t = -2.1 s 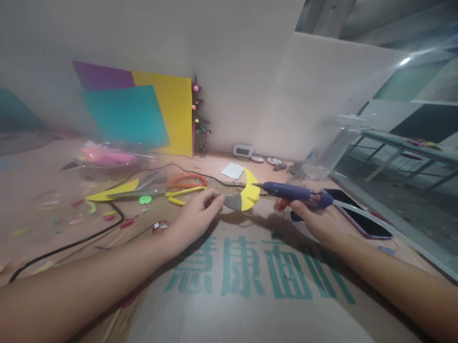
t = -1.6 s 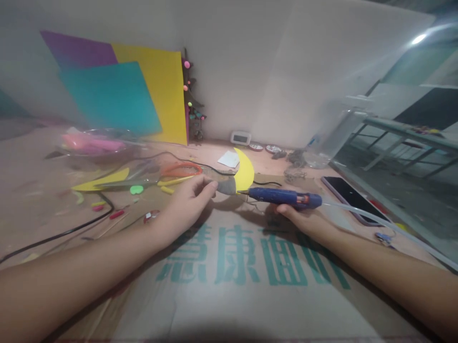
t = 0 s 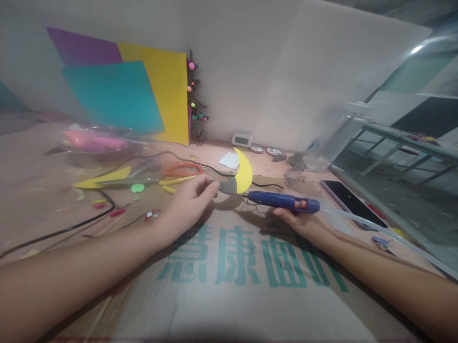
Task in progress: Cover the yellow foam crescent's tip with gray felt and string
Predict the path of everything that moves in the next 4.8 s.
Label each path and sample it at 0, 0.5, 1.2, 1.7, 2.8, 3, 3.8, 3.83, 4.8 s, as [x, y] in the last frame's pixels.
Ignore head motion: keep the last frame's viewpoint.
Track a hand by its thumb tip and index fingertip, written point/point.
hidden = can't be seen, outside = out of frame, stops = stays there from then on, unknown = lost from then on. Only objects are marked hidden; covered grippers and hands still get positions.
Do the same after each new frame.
yellow foam crescent with gray-wrapped tip: [243, 177] [243, 177] [243, 179] [245, 181] [245, 181] [246, 181] [247, 184] [247, 184] [249, 188]
right hand: [270, 207]/[275, 210] [270, 206]/[276, 209] [270, 205]/[273, 206] [271, 205]/[275, 206] [270, 205]/[276, 207] [270, 204]/[273, 205] [271, 203]/[271, 200] [271, 203]/[271, 200] [275, 200]/[278, 202]

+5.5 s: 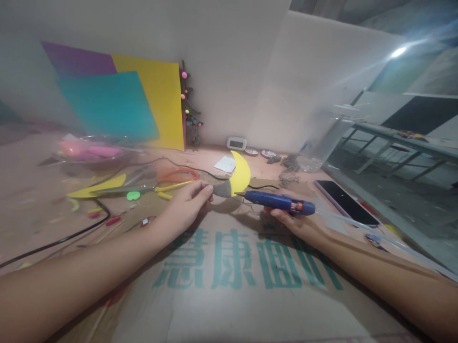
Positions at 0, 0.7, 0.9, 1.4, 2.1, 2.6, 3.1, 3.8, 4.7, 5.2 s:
yellow foam crescent with gray-wrapped tip: [239, 180] [244, 199] [246, 199] [242, 190] [235, 178] [243, 192] [233, 179] [258, 221] [254, 225] [254, 226]
blue hot glue gun: [279, 202] [280, 145] [254, 146] [243, 156] stops
ball of gray yarn: hidden hidden hidden hidden hidden hidden [254, 185] [192, 144] [205, 144] [200, 131]
left hand: [214, 187]/[209, 200] [220, 196]/[216, 208] [220, 196]/[216, 208] [218, 191]/[213, 204] [214, 184]/[211, 197] [218, 194]/[212, 204] [212, 184]/[207, 196] [230, 209]/[221, 218] [227, 212]/[225, 220] [227, 212]/[224, 220]
right hand: [269, 207]/[270, 207] [276, 149]/[271, 159] [252, 150]/[255, 158] [246, 164]/[249, 166] [232, 217]/[235, 220] [251, 194]/[247, 196] [259, 192]/[256, 177] [207, 152]/[197, 136] [202, 146]/[202, 140] [199, 143]/[191, 123]

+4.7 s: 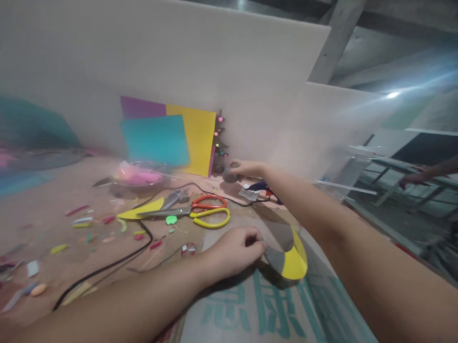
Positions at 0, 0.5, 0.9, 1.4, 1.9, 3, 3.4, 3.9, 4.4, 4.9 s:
yellow foam crescent with gray-wrapped tip: [293, 262] [293, 262] [293, 260] [291, 263] [292, 249] [283, 233] [264, 205] [270, 215] [276, 225] [269, 209]
ball of gray yarn: [230, 173] [235, 165] [241, 166] [233, 170] [227, 173] stops
left hand: [263, 245]/[260, 254] [263, 245]/[259, 254] [264, 245]/[261, 253] [263, 247]/[262, 254] [263, 237]/[258, 247] [266, 241]/[263, 245] [259, 222]/[252, 230] [259, 229]/[251, 237] [261, 239]/[257, 245] [260, 227]/[252, 236]
right hand: [228, 175]/[227, 170] [234, 176]/[225, 158] [239, 175]/[234, 162] unknown

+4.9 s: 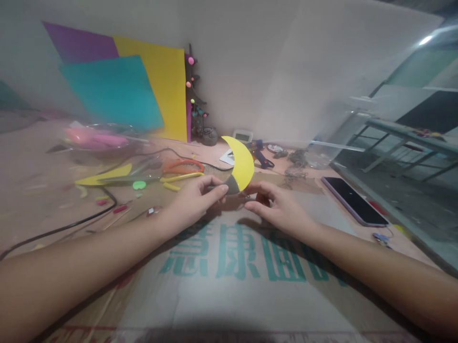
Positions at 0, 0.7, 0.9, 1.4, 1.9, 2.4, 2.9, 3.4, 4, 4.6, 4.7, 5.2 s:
yellow foam crescent with gray-wrapped tip: [242, 169] [246, 177] [247, 180] [254, 192] [261, 213] [273, 234] [261, 196] [256, 220] [252, 221] [249, 212] stops
ball of gray yarn: [210, 137] [210, 137] [210, 137] [210, 137] [210, 137] [210, 137] [210, 137] [210, 137] [202, 133] [230, 161] [231, 174] [231, 182]
left hand: [229, 188]/[222, 197] [229, 194]/[225, 200] [229, 194]/[226, 200] [232, 205]/[229, 211] [235, 218]/[234, 222] [240, 234]/[240, 236] [238, 208]/[236, 214] [228, 216]/[229, 222] [230, 222]/[228, 227] [226, 184]/[217, 159] [231, 190]/[220, 157] [226, 204]/[223, 157]
right hand: [244, 203]/[243, 195] [249, 217]/[254, 220] [250, 220]/[252, 220] [257, 217]/[252, 214] [277, 180]/[270, 182] [263, 177]/[262, 181] [253, 195]/[241, 173] [273, 156]/[271, 154] [203, 137]/[204, 132] [234, 177]/[226, 144] [233, 192]/[223, 155] [234, 205]/[234, 150]

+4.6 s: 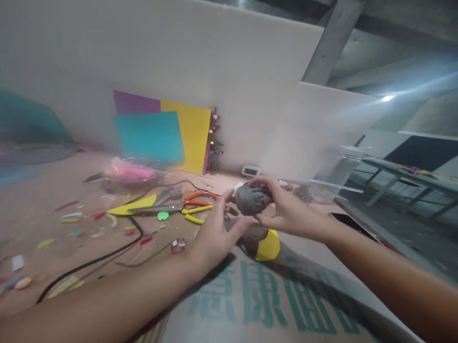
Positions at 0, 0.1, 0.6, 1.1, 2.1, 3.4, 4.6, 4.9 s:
ball of gray yarn: [251, 198] [253, 210] [252, 217] [252, 224] [254, 229] [259, 219] [269, 212] [256, 218]
left hand: [250, 219]/[238, 195] [256, 226]/[241, 194] [248, 239]/[247, 195] [255, 232]/[249, 201] [243, 209]/[254, 225] [244, 207]/[250, 219] [236, 206]/[235, 196] [259, 230]/[252, 197]
right hand: [255, 213]/[249, 184] [255, 228]/[249, 195] [260, 241]/[255, 190] [254, 245]/[252, 196] [257, 239]/[248, 207] [265, 222]/[256, 204] [272, 197]/[264, 207] [270, 207]/[253, 210]

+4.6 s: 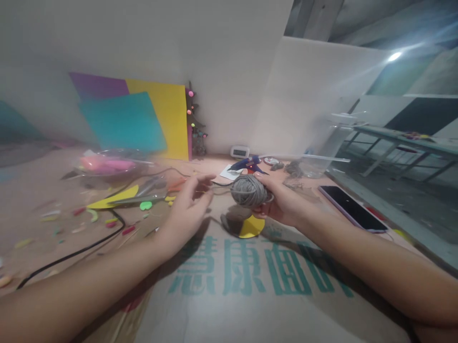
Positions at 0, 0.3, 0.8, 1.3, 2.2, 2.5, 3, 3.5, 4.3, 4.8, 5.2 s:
ball of gray yarn: [248, 191] [234, 198] [232, 197] [242, 194] [228, 205] [225, 197] [240, 197] [254, 181] [227, 152] [211, 152] [233, 166]
left hand: [213, 188]/[214, 178] [235, 210]/[230, 178] [223, 189]/[234, 192] [231, 196]/[232, 183] [238, 217]/[225, 185] [225, 196]/[231, 195] [226, 187]/[235, 217] [219, 184]/[224, 174] [238, 161]/[231, 147] [224, 156]/[213, 145] [234, 185]/[228, 143]
right hand: [250, 175]/[243, 187] [243, 186]/[230, 191] [240, 219]/[228, 177] [242, 195]/[229, 187] [247, 189]/[246, 191] [253, 180]/[249, 165] [239, 207]/[233, 178] [267, 175]/[246, 167] [260, 172]/[254, 181] [289, 184]/[275, 184] [277, 169]/[275, 152]

